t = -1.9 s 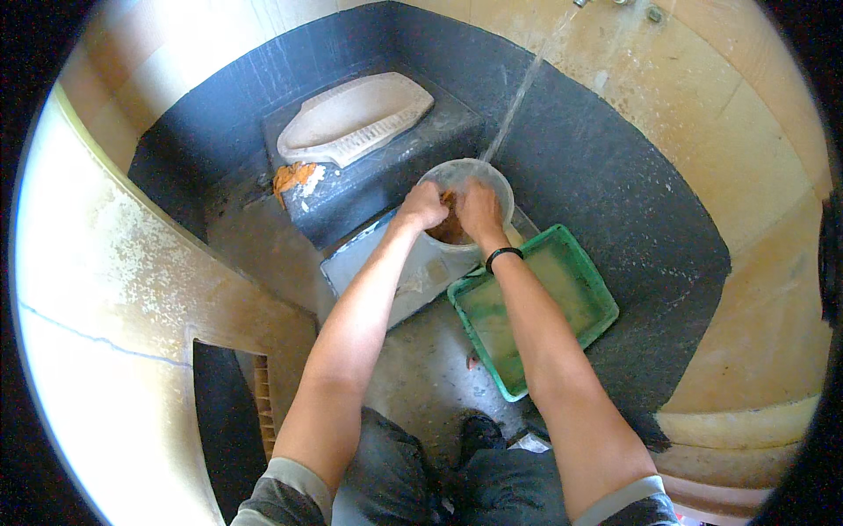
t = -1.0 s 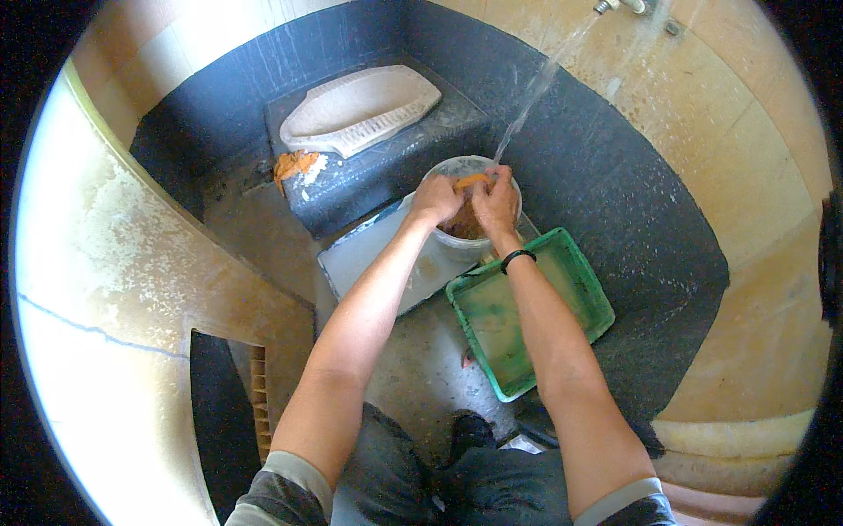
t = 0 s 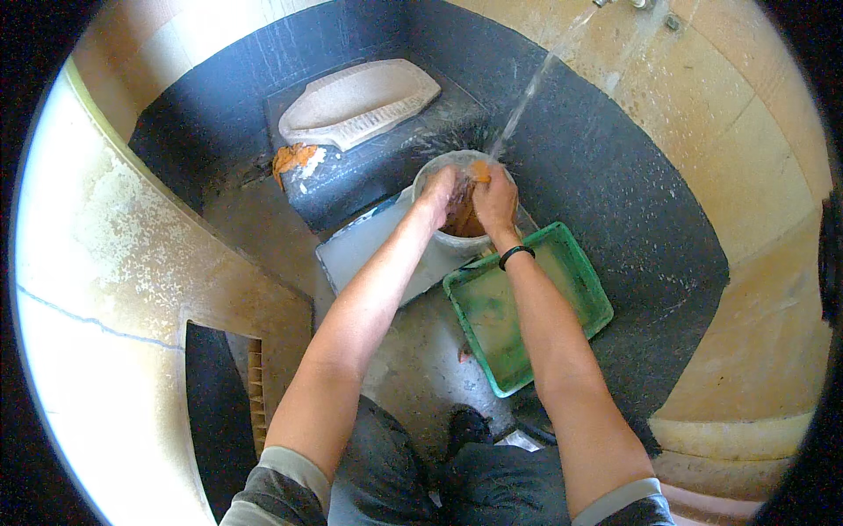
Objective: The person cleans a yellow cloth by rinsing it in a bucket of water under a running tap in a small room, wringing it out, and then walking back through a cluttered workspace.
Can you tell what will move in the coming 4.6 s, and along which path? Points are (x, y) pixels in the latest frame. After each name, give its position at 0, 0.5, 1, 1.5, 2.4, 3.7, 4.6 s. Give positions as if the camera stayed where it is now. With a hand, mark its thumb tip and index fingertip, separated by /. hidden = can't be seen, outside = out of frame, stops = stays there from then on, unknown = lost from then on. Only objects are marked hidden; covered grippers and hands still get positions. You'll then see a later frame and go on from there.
orange-yellow cloth: (468, 204) (469, 199) (476, 201) (475, 222) (484, 203) (472, 217) (474, 219)
left hand: (468, 175)/(478, 178) (462, 165)/(484, 175) (468, 167)/(473, 167) (480, 184)/(473, 161) (471, 198)/(471, 187) (470, 189)/(466, 194) (469, 199)/(474, 187)
right hand: (484, 178)/(487, 174) (474, 179)/(474, 178) (471, 202)/(482, 189) (475, 198)/(478, 186) (495, 175)/(500, 176) (483, 173)/(485, 187) (479, 191)/(487, 193)

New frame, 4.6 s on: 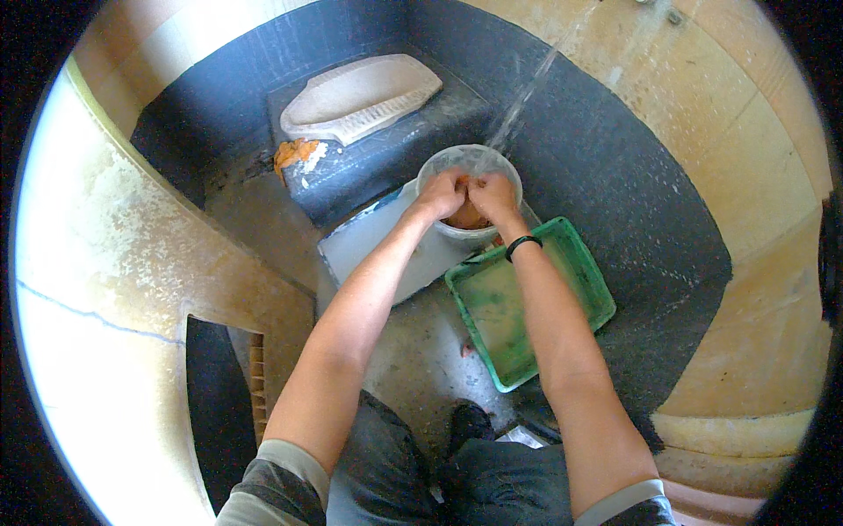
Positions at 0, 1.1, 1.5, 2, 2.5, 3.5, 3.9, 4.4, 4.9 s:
orange-yellow cloth: (466, 210) (460, 204) (463, 218) (459, 207) (471, 208) (480, 210) (477, 205) (477, 227) (425, 251)
translucent plastic bucket: (469, 193) (469, 193) (469, 193) (469, 193) (469, 193) (469, 193) (469, 193) (469, 199) (414, 223)
left hand: (461, 190)/(467, 177) (461, 169)/(460, 170) (456, 199)/(458, 189) (457, 188)/(458, 180) (458, 189)/(462, 181) (463, 204)/(459, 199) (468, 179)/(462, 170) (435, 217)/(425, 206) (384, 251)/(379, 242)
right hand: (471, 181)/(480, 183) (469, 174)/(474, 182) (469, 174)/(478, 179) (466, 186)/(473, 188) (472, 177)/(480, 176) (477, 178)/(489, 184) (469, 176)/(475, 181) (454, 193)/(467, 201) (444, 166)/(453, 171)

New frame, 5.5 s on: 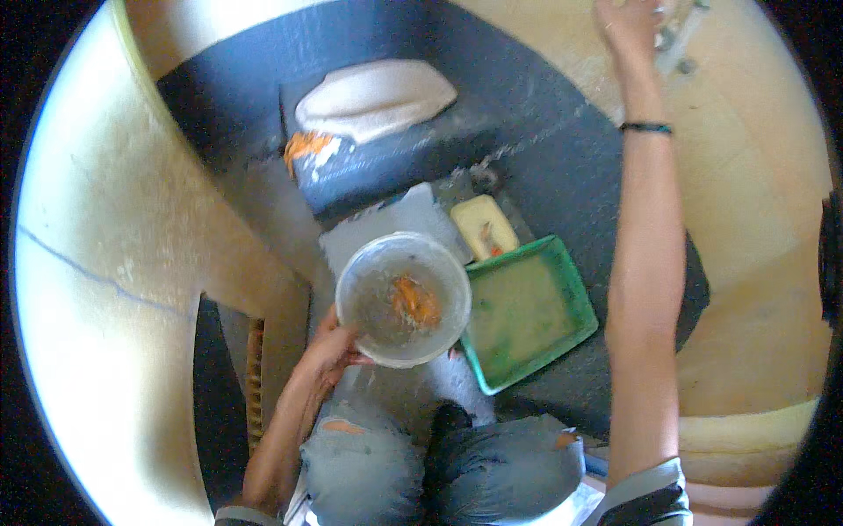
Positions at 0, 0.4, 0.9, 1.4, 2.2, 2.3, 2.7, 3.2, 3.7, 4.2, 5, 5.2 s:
orange-yellow cloth: (414, 301) (399, 361) (406, 365) (398, 365) (410, 348) (412, 357) (407, 365) (385, 354) (401, 364) (401, 358) (393, 369) (404, 374)
translucent plastic bucket: (403, 299) (399, 367) (413, 376) stops
left hand: (363, 329)/(358, 300) (366, 383)/(357, 359) (382, 393)/(375, 367) (366, 364)/(356, 358) (408, 370)/(405, 360) (409, 377)/(408, 366) (400, 380)/(400, 373) (380, 372)/(374, 355) (386, 370)/(395, 342) (376, 349)/(382, 320) (376, 344)/(377, 331) (398, 336)/(403, 327)
right hand: outside (374, 307)/(381, 294) (418, 377)/(415, 365) (410, 373)/(407, 370) (419, 354)/(425, 341) (422, 364)/(427, 360) (414, 367)/(415, 362) (408, 363)/(417, 351) (417, 360)/(420, 353) (420, 356)/(431, 348) (401, 380)/(405, 379) (401, 377)/(402, 370)

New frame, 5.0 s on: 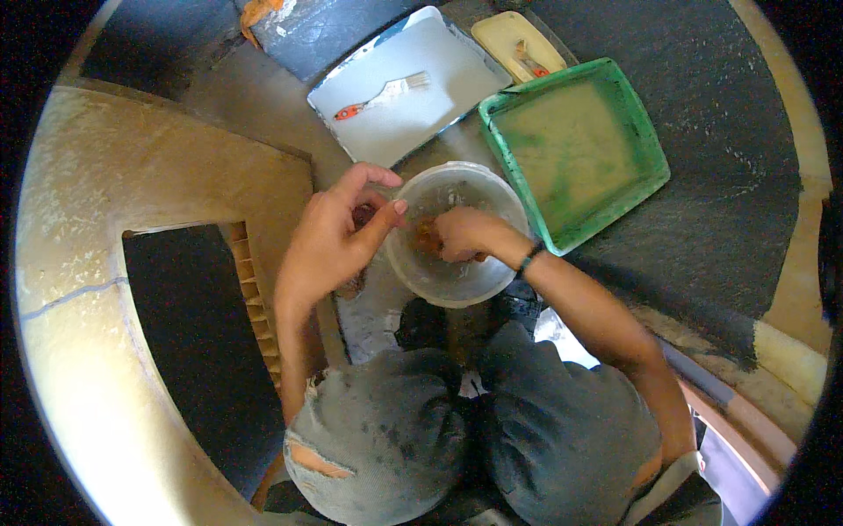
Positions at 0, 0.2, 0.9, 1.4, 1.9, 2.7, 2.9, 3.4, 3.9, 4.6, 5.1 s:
orange-yellow cloth: (429, 237) (445, 239) (472, 202) (615, 200) (445, 223) (444, 235) (439, 229) (460, 235) (435, 208) (452, 192) (471, 165)
left hand: (394, 209)/(393, 188) (425, 188)/(431, 175) (485, 223)/(486, 210) (456, 242)/(455, 234) (453, 237)/(451, 227) (438, 216)/(439, 200) (428, 204)/(454, 214) (450, 199)/(476, 210) (432, 207)/(462, 225) (482, 220)/(480, 219) (487, 171)/(488, 188)
right hand: (442, 251)/(447, 247) (442, 244)/(442, 235) (420, 146)/(433, 166) (727, 143)/(665, 31) (459, 235)/(468, 237) (447, 240)/(446, 236) (449, 233)/(447, 229) (479, 246)/(477, 233) (470, 174)/(446, 174) (428, 175)/(429, 152) (453, 74)/(426, 100)

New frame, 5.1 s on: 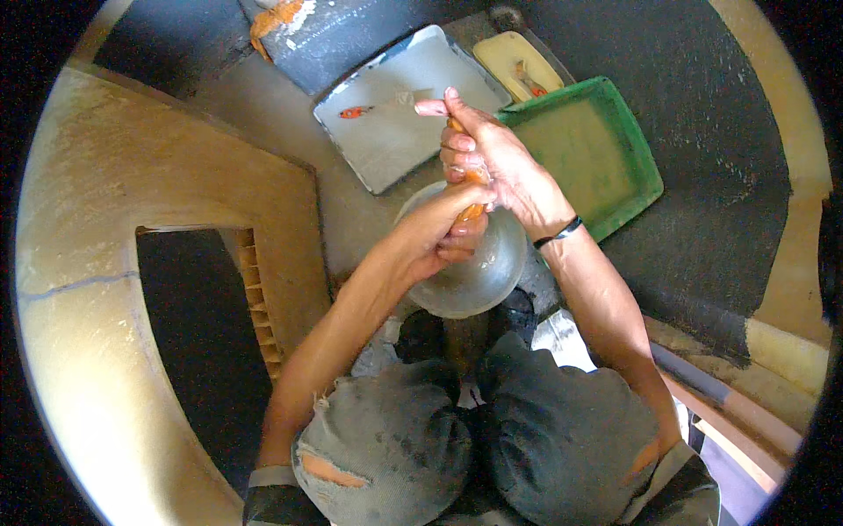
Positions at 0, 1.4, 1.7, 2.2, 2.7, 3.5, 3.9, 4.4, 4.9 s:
orange-yellow cloth: (470, 181) (319, 128) (269, 151) (208, 196) (203, 238) (185, 356) (198, 313) (341, 12) outside
translucent plastic bucket: (462, 252) (462, 252) (454, 264) (369, 228) (306, 268) (202, 135) (320, 41) outside outside
cream door with vent opening: (122, 225) (113, 265) (108, 281) (93, 305) (98, 331) (84, 275) stops
left hand: (485, 187)/(486, 204) (301, 159)/(281, 144) (240, 174)/(222, 154) (216, 220)/(199, 218) (226, 244)/(206, 254) (205, 355)/(187, 353) (199, 319)/(204, 276) outside outside
right hand: (453, 93)/(427, 118) (474, 313)/(466, 256) (504, 309)/(497, 300) (398, 270)/(417, 255) (306, 269)/(333, 244) (242, 47)/(241, 75) outside outside unknown

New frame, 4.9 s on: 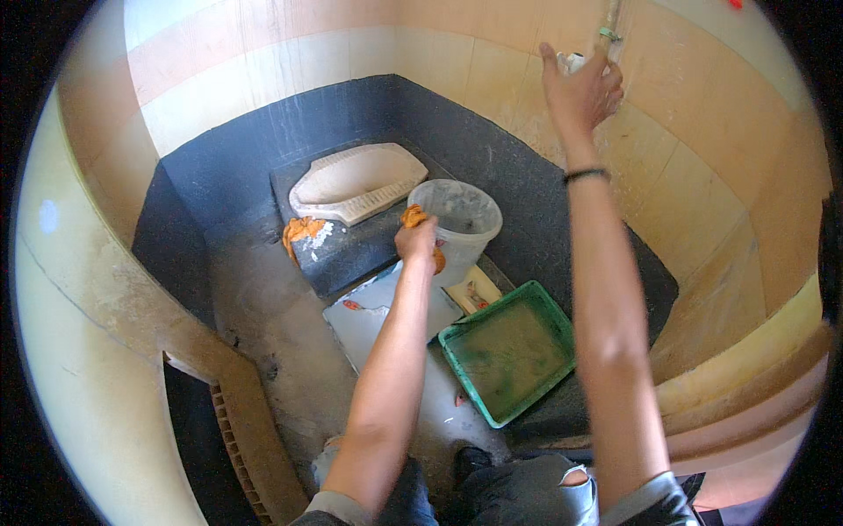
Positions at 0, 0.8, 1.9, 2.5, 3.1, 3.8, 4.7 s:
orange-yellow cloth: (419, 226) (431, 213) (412, 222) (436, 228) (381, 263) (359, 247) hidden
translucent plastic bucket: (454, 227) (478, 201) (446, 257) (473, 272) (436, 264) (454, 254) (358, 265)
white plastic tap: (574, 63) (555, 87) stops
left hand: (428, 218)/(423, 221) (441, 211)/(436, 210) (421, 238)/(411, 225) (432, 244)/(425, 237) (399, 248)/(396, 255) (371, 248)/(364, 243) (374, 288)/(375, 290)
right hand: (549, 48)/(585, 47) (499, 155)/(495, 160) (405, 280)/(407, 280) (422, 289)/(422, 278) (419, 302)/(429, 292) (453, 270)/(453, 255) (322, 325)/(315, 296)

